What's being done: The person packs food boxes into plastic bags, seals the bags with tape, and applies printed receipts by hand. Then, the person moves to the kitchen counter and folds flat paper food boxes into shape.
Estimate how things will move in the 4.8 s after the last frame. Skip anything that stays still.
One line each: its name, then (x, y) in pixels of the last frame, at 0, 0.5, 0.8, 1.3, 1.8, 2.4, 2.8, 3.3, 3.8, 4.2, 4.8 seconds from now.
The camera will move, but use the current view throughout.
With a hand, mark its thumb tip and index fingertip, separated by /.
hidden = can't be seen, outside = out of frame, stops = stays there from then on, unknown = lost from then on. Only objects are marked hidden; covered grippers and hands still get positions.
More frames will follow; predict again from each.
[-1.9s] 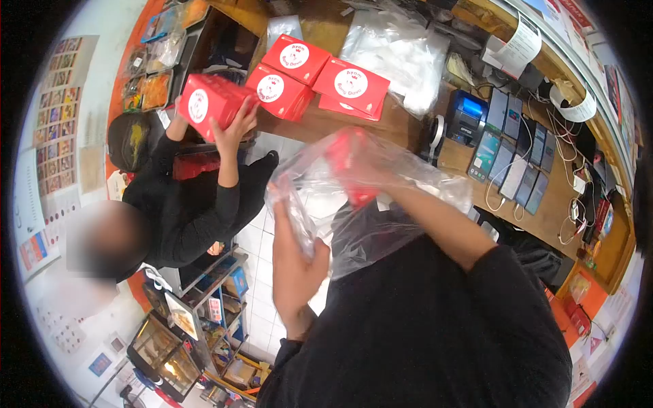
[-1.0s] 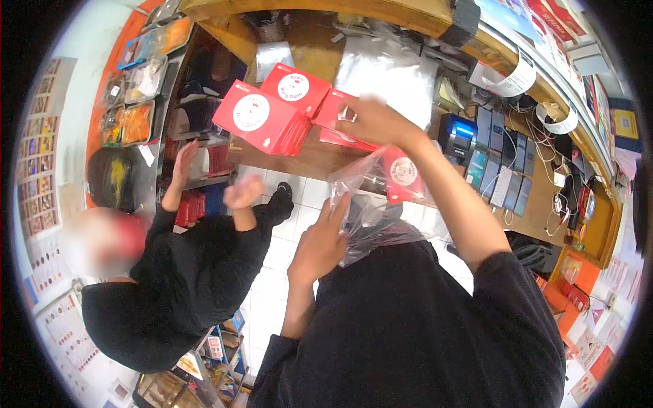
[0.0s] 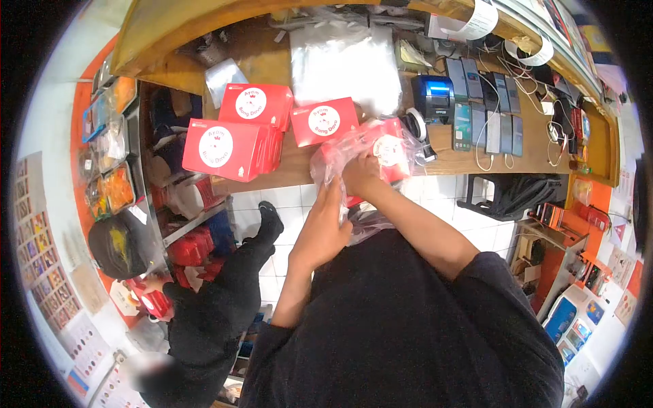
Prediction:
clear plastic carrier bag: (365, 168) (362, 177) (366, 166) (361, 178) (372, 177) (375, 183) (373, 169) (385, 172) (368, 183) (352, 183) (338, 171)
red food box with round logo: (345, 165) (348, 180) (348, 173) (345, 172) (345, 172) (345, 172) (345, 172) (345, 172) (345, 172) (345, 172) hidden
red food box with round logo: (324, 121) (324, 121) (324, 121) (324, 121) (332, 119) (354, 83) (372, 182) (390, 161) (397, 160) stops
red food box with round logo: (219, 148) (219, 148) (219, 148) (219, 148) (219, 148) (219, 148) (219, 148) (219, 148) (219, 148) (203, 151) (369, 180)
left hand: (345, 221)/(332, 176) (311, 210)/(298, 168) (317, 215)/(304, 164) (306, 217)/(313, 178) (317, 228)/(326, 187) (327, 218)/(327, 170) (317, 209)/(309, 155) (333, 213)/(327, 161) (313, 216)/(297, 163) (308, 231)/(288, 190) (305, 203)/(281, 150)
right hand: (334, 181)/(353, 163) (390, 198)/(390, 182) (349, 181)/(334, 167) (313, 124)/(310, 110) (300, 130)/(293, 112) (350, 117)/(348, 50) (369, 209)/(362, 150) (367, 154)/(384, 140) (353, 183)/(340, 166) (209, 185)/(191, 130) (352, 188)/(357, 145)

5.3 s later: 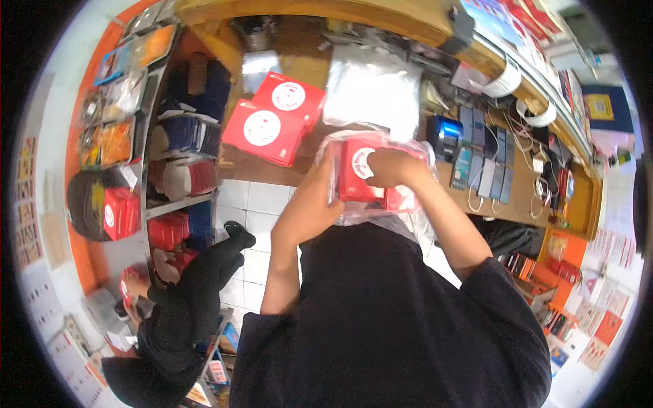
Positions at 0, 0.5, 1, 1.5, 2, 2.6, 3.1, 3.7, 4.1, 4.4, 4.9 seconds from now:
clear plastic carrier bag: (375, 178) (378, 175) (367, 176) (377, 178) (388, 176) (381, 182) (380, 177) (387, 176) (397, 176) (380, 174) (373, 177)
red food box with round logo: (364, 168) (384, 164) hidden hidden hidden hidden hidden hidden hidden hidden hidden
red food box with round logo: (263, 130) (263, 129) (377, 180) (407, 183) (417, 171) (417, 171) (417, 171) (418, 181) (424, 187) (417, 187) (402, 178)
red food box with round logo: hidden hidden (284, 138) (284, 138) (262, 134) (262, 141) (384, 195) (370, 176) (378, 174) (367, 175) (352, 169)
left hand: (334, 197)/(328, 144) (340, 227)/(337, 180) (334, 207)/(343, 158) (353, 210)/(351, 153) (334, 232)/(330, 197) (335, 232)/(331, 187) (350, 208)/(351, 148) (339, 199)/(353, 153) (378, 163)/(391, 137) (346, 183)/(352, 152) (407, 80)/(408, 73)
right hand: (375, 181)/(376, 175) (251, 146)/(253, 97) (383, 211)/(386, 168) (394, 185)/(415, 166) (252, 161)/(250, 126) (251, 155)/(255, 112) (379, 202)/(385, 164) (439, 184)/(447, 174) (483, 220)/(486, 215) (482, 229)/(481, 225) (494, 177)/(492, 174)

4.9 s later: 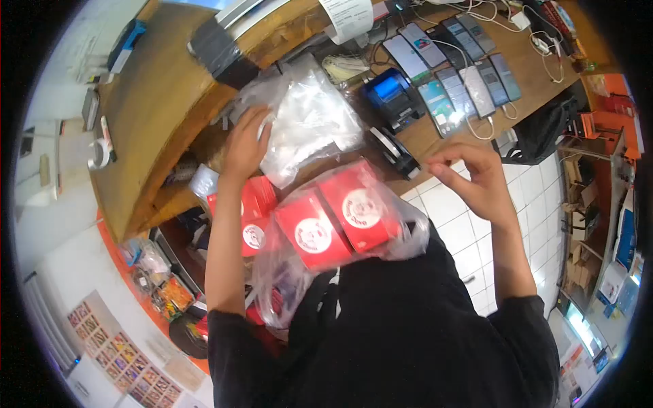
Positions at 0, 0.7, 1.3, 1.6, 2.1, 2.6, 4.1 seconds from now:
flat clear plastic bag: (304, 120) (305, 127) (306, 127) (308, 123) (311, 120) (326, 106) (334, 113)
left hand: (271, 127)/(269, 114) (281, 98)/(281, 93) (271, 94)/(265, 95) (280, 99)/(281, 91) (291, 110)/(279, 94) (318, 104)/(309, 94) (298, 103)/(295, 98)
right hand: (434, 173)/(431, 167) (300, 106)/(303, 107) (277, 98)/(286, 97) (290, 96)/(296, 95) (331, 79)/(336, 75) (353, 91)/(350, 90) (376, 107)/(382, 98)

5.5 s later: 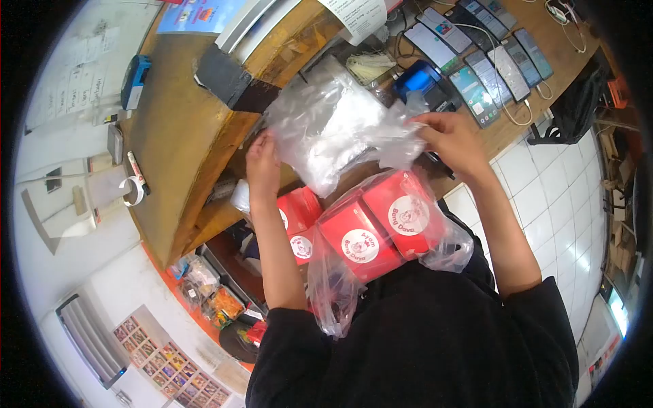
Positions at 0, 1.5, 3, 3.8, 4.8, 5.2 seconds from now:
clear plastic carrier bag: (380, 230) (380, 230) (369, 245) (374, 234) (376, 216) (376, 219)
flat clear plastic bag: (342, 128) (323, 132) stops
left hand: (273, 134)/(273, 129) (336, 312)/(282, 291) (383, 247)/(373, 231) (410, 234)/(365, 216) (395, 208)/(382, 209) (383, 205)/(380, 213)
right hand: (416, 131)/(409, 127) (475, 284)/(449, 215) (363, 277)/(352, 248) (368, 268)/(359, 251) (352, 65)/(351, 59) (356, 56)/(355, 48)

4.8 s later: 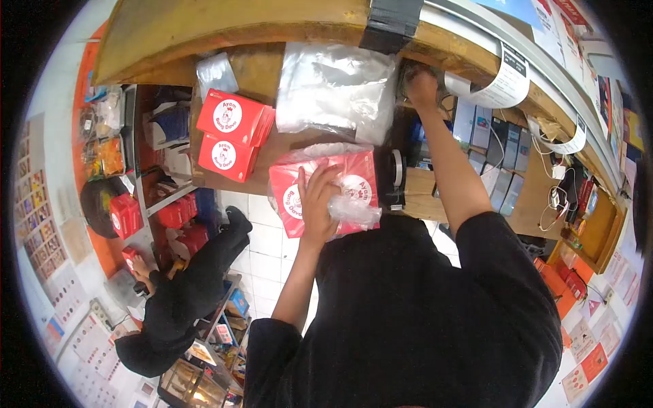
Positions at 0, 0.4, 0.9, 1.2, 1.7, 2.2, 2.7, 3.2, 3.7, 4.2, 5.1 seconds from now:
clear plastic carrier bag: (326, 192) (325, 194) (324, 198) (324, 198) (328, 196) (322, 205) (319, 208) (317, 207) (313, 207) (319, 206) (324, 206)
left hand: (350, 200)/(340, 193) (344, 191)/(335, 194) (334, 189)/(335, 176) (336, 200)/(335, 186) (327, 198)/(327, 191) (320, 216)/(325, 207) (320, 219)/(319, 211) (320, 220)/(321, 212) (311, 223)/(311, 218) (330, 221)/(328, 213) (330, 222)/(331, 212)
right hand: (408, 72)/(412, 68) (424, 76)/(429, 71) (436, 119)/(438, 120) (436, 100)/(438, 99) (443, 89)/(443, 85) (341, 213)/(340, 206) (336, 221)/(336, 211) (333, 224)/(328, 204) (323, 221)/(327, 212) (346, 227)/(346, 222) (343, 229)/(340, 219)

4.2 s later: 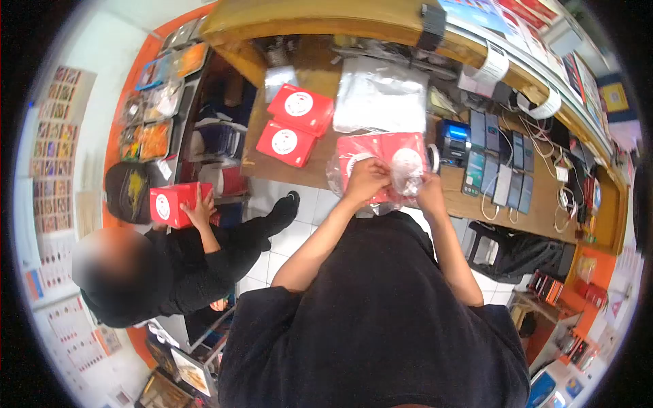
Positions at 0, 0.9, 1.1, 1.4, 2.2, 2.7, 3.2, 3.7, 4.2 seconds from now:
clear plastic carrier bag: (380, 168) (379, 169) (378, 168) (378, 168) (383, 164) (380, 160) (385, 163) (380, 171) (392, 181)
red food box with round logo: (406, 160) (406, 160) (406, 160) (406, 160) (406, 160) (406, 160) (406, 160) (402, 160) (415, 175)
red food box with round logo: (358, 161) (358, 161) (358, 161) (358, 161) (358, 161) (358, 161) (358, 161) (362, 169) (372, 174)
left hand: (390, 179)/(389, 171) (391, 179)/(391, 172) (388, 179)/(390, 170) (389, 178)/(388, 168) (388, 169)/(383, 165) (386, 166)/(386, 160) (389, 168)/(384, 162) (327, 172)/(325, 172) (343, 159)/(343, 157)
right hand: (404, 181)/(404, 179) (402, 185)/(399, 176) (401, 182)/(399, 175) (399, 180)/(399, 175) (396, 174)/(398, 175) (392, 174)/(388, 171) (399, 180)/(395, 178) (383, 161)/(393, 157) (416, 181)/(413, 171)

